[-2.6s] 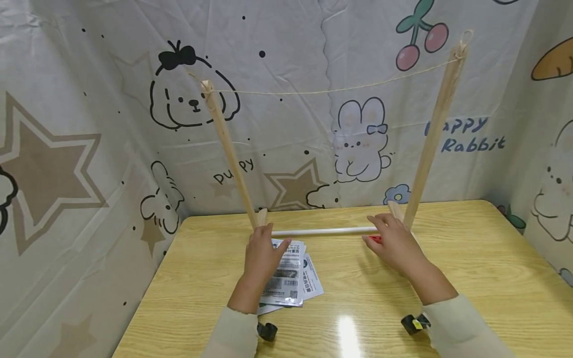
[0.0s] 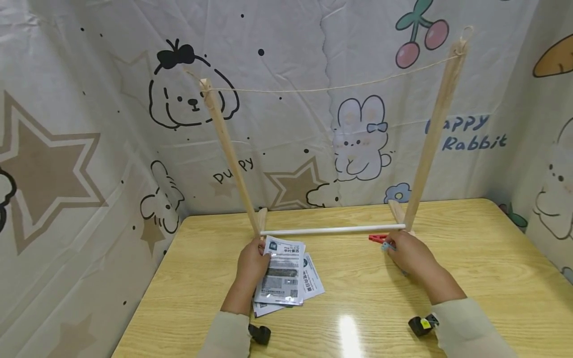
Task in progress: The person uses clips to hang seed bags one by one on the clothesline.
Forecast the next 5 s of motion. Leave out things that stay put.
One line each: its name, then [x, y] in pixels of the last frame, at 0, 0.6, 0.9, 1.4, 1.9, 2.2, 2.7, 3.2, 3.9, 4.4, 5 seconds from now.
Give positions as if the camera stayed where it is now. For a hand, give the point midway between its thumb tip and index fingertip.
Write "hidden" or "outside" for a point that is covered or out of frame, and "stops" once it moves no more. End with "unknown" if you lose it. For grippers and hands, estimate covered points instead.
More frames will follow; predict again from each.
white seed packet: [281, 271] [280, 271] [279, 270] [279, 268] [279, 267] [279, 267] [279, 265] [279, 262] [281, 256] [282, 252] [279, 246]
light blue clothes clip: [387, 246] [384, 247] [382, 246] [381, 246] [382, 251] [380, 250] [380, 248] [379, 246] [378, 241] [380, 238] [378, 236]
left hand: [268, 249] [267, 250] [266, 249] [265, 247] [265, 245] [265, 244] [266, 241] [265, 239] [265, 234] [265, 232] [261, 228]
right hand: [382, 245] [380, 245] [379, 245] [376, 245] [375, 244] [374, 242] [374, 239] [374, 237] [373, 232] [372, 230] [372, 227]

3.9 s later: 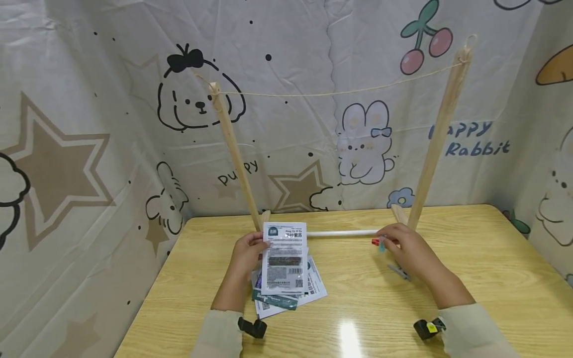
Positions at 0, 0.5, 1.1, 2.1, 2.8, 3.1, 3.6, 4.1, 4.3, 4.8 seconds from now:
white seed packet: [285, 258] [286, 253] [283, 248] [282, 242] [284, 239] [280, 236] [279, 231] [277, 229] stops
light blue clothes clip: [381, 245] [383, 242] [382, 240] [382, 235] [378, 231] [380, 228] [383, 223] [386, 218] [385, 217] [384, 212]
left hand: [268, 236] [269, 233] [265, 230] [261, 225] [261, 222] [258, 220] [256, 215] [254, 212] stops
right hand: [376, 236] [376, 233] [375, 230] [377, 227] [374, 224] [376, 221] [378, 216] [381, 212] [380, 210] [379, 204]

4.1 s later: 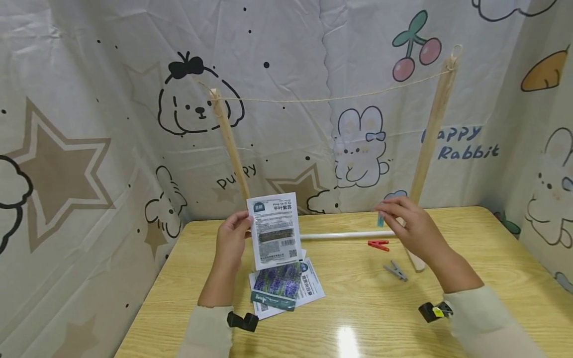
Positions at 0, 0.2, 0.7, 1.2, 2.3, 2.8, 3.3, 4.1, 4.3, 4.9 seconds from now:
white seed packet: [275, 231] [275, 229] [276, 227] [274, 224] [279, 220] [276, 218] [276, 215] [274, 207] [273, 207] [271, 199]
light blue clothes clip: [381, 219] [380, 217] [378, 212] [377, 208] [370, 193] [369, 184] [366, 176] [359, 158] [356, 156] [344, 151]
left hand: [253, 214] [252, 212] [252, 210] [251, 207] [255, 204] [252, 202] [251, 197] [249, 191] [248, 191] [245, 183]
right hand: [376, 213] [375, 211] [374, 205] [371, 201] [364, 188] [364, 180] [362, 172] [358, 157] [356, 154] [343, 149]

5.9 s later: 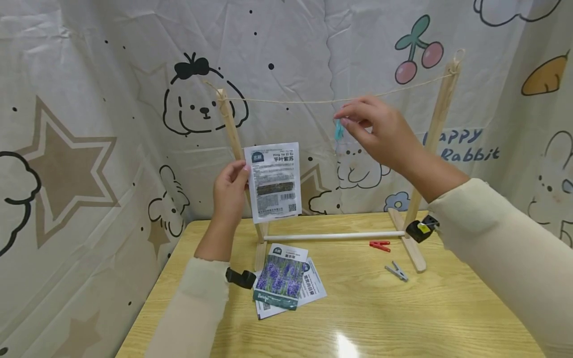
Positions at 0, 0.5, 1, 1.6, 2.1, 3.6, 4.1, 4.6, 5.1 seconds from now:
white seed packet: [274, 182] [272, 176] [268, 171] [267, 166] [269, 165] [266, 154] stops
light blue clothes clip: [338, 129] [334, 121] [324, 113] [310, 107] [301, 100] [264, 94] [262, 103] [263, 106] [260, 109]
left hand: [249, 165] [248, 158] [243, 155] [242, 150] [243, 149] [240, 137] [243, 134] stops
right hand: [339, 123] [334, 114] [324, 105] [309, 100] [298, 92] [262, 86] [259, 93] [259, 99] [257, 101]

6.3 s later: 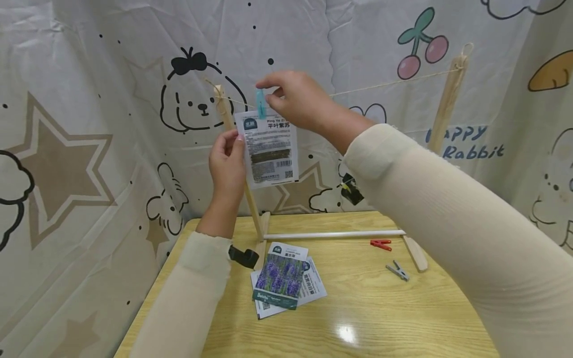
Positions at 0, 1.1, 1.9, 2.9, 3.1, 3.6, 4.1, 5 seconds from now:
left hand: [242, 135] [237, 139] [246, 146] [250, 153] [252, 155] [256, 159] [260, 163] [263, 171]
right hand: [262, 94] [282, 93] [296, 105] [313, 119] [316, 123] [323, 129] [331, 137] [340, 147]

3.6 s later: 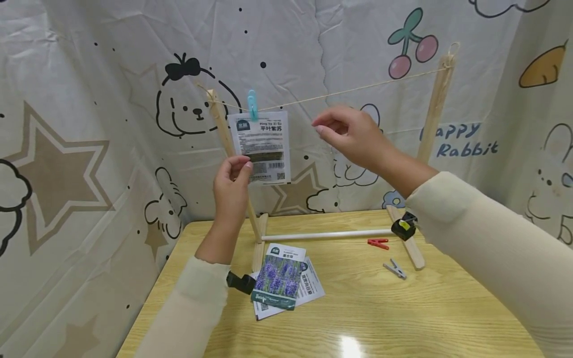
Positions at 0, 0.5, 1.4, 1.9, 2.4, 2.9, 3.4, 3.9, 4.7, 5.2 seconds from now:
left hand: [250, 161] [253, 165] [257, 173] [258, 178] [260, 183] [260, 187] [261, 189] [263, 191] [263, 199] [263, 206]
right hand: [314, 130] [323, 138] [331, 147] [335, 154] [338, 160] [343, 166] [347, 172] [352, 177] [356, 190] [358, 199]

